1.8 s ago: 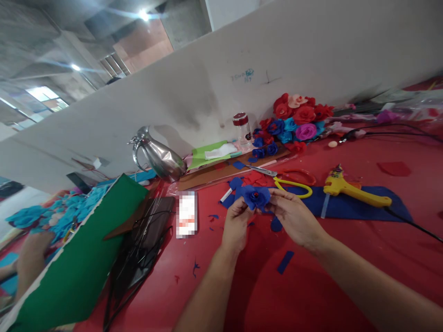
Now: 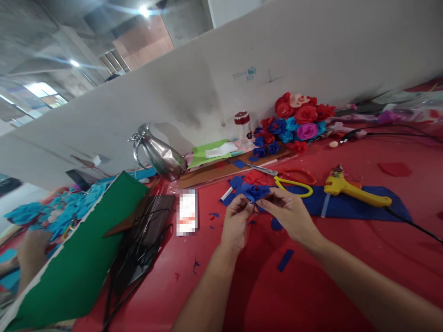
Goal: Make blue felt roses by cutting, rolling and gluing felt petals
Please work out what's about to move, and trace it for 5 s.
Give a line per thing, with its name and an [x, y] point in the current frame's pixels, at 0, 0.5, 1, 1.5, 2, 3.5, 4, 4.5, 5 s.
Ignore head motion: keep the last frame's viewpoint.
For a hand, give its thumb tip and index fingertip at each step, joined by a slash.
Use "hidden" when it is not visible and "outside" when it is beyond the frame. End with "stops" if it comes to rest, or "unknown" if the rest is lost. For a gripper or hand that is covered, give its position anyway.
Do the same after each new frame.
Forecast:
blue felt rose: [255, 193] [253, 201] [253, 199] [263, 207] [262, 208] [257, 191] [258, 191] [256, 193] [254, 194]
left hand: [258, 203]/[254, 205] [251, 202]/[251, 202] [257, 206]/[251, 204] [261, 216]/[257, 212] [259, 217]/[254, 212] [262, 203]/[253, 201] [262, 205]/[254, 201] [253, 201]/[249, 201] [257, 201]/[254, 203]
right hand: [256, 200]/[256, 201] [261, 200]/[258, 201] [267, 194]/[262, 199] [266, 195]/[268, 201] [264, 196]/[272, 208] [254, 200]/[259, 197] [255, 201]/[261, 198] [254, 203]/[257, 202] [256, 205]/[256, 201]

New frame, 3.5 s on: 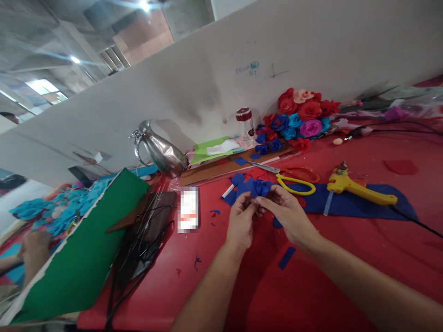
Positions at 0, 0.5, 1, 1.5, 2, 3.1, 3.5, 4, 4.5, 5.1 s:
blue felt rose: [259, 188] [260, 188] [258, 190] [256, 191] [258, 194] [273, 212] [272, 212] [265, 204] [266, 200] [249, 187]
left hand: [264, 201]/[255, 198] [264, 203]/[256, 198] [255, 199]/[250, 199] [259, 199]/[255, 200] [257, 199]/[258, 197] [266, 212]/[264, 218] [266, 213]/[265, 214] [260, 208]/[258, 210] [260, 208]/[256, 210] [252, 197]/[248, 197]
right hand: [255, 198]/[261, 195] [256, 198]/[263, 195] [256, 201]/[259, 199] [258, 203]/[258, 198] [262, 206]/[257, 198] [266, 199]/[271, 210] [265, 198]/[266, 204] [266, 188]/[263, 197] [270, 188]/[269, 187] [256, 204]/[257, 202]

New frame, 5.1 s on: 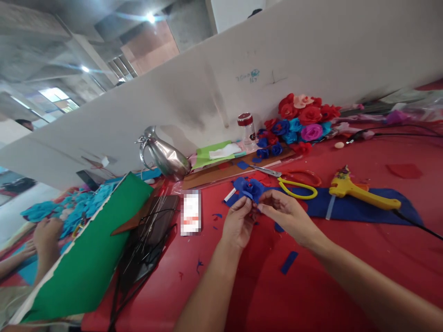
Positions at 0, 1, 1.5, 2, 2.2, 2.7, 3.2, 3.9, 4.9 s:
blue felt rose: [251, 190] [258, 189] [246, 189] [246, 189] [245, 190] [239, 189] [245, 188] stops
yellow hot glue gun: [352, 188] [352, 188] [352, 188] [353, 189] [352, 186] [278, 199] [280, 203] stops
left hand: [254, 200]/[250, 200] [260, 201]/[256, 200] [252, 198]/[249, 198] [250, 197]/[246, 198] [249, 196]/[246, 198] [245, 196]/[241, 195] stops
right hand: [257, 207]/[259, 205] [261, 203]/[262, 204] [308, 178]/[304, 176] [360, 197]/[354, 185] [363, 190]/[361, 181] [275, 208]/[275, 203] [274, 212]/[279, 214] stops

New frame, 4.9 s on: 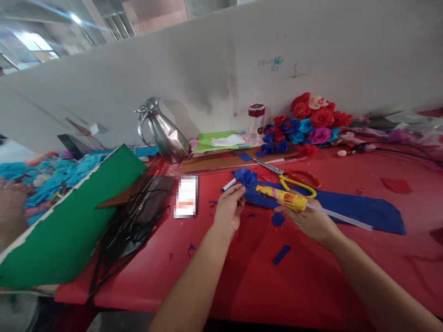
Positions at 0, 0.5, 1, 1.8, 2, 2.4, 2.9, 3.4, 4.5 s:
blue felt rose: [246, 178] [246, 178] [248, 178] [259, 180] [259, 180] [259, 181] [261, 182] [262, 182] [264, 186]
yellow hot glue gun: [288, 198] [321, 193] [348, 189] [354, 194] stops
left hand: [249, 188]/[242, 186] [247, 188]/[241, 187] [249, 187]/[244, 188] [258, 190]/[251, 191] [259, 190]/[253, 191] [260, 190]/[254, 191] [261, 191]/[257, 192] stops

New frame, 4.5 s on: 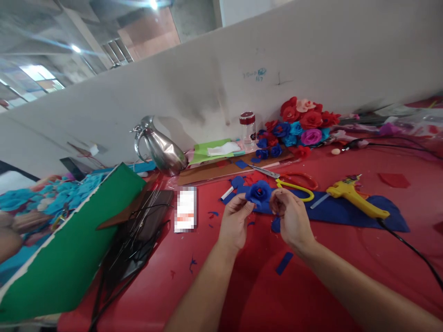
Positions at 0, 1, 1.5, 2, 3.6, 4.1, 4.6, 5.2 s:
blue felt rose: [259, 194] [255, 188] [257, 186] [251, 183] [261, 187] stops
yellow hot glue gun: [350, 194] [350, 194] [350, 194] [350, 194] [292, 214] [292, 216] stops
right hand: [274, 195]/[275, 205] [253, 200]/[255, 202] [256, 197]/[258, 202] [294, 191]/[293, 183] [276, 217]/[281, 215] [276, 218]/[282, 221] stops

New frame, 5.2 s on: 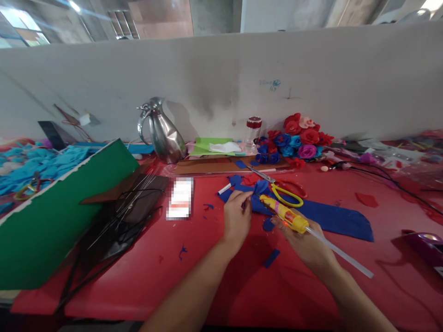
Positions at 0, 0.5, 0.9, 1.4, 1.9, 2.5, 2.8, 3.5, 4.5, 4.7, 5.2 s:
blue felt rose: [261, 188] [257, 186] [251, 177] [259, 177] [264, 182] [259, 188] [259, 189] [259, 189] [256, 190] [261, 188] [258, 194]
yellow hot glue gun: [289, 216] [293, 216] [338, 204] [343, 208] stops
left hand: [246, 200]/[257, 193] [245, 196]/[252, 191] [248, 192]/[246, 190] [255, 196]/[250, 195] [254, 195]/[250, 194] [254, 195]/[252, 197] [254, 196]/[253, 197] [256, 197]/[252, 198] [253, 195]/[249, 199] [257, 196]/[253, 194] [263, 204]/[259, 203]
right hand: [272, 216]/[277, 222] [282, 221]/[285, 224] [338, 211]/[344, 207] [252, 193]/[250, 192] [260, 193]/[260, 194] [256, 199]/[257, 204] [256, 200]/[259, 204] [257, 201]/[259, 206] [255, 202]/[257, 208] [255, 201]/[257, 205] [260, 202]/[258, 206]

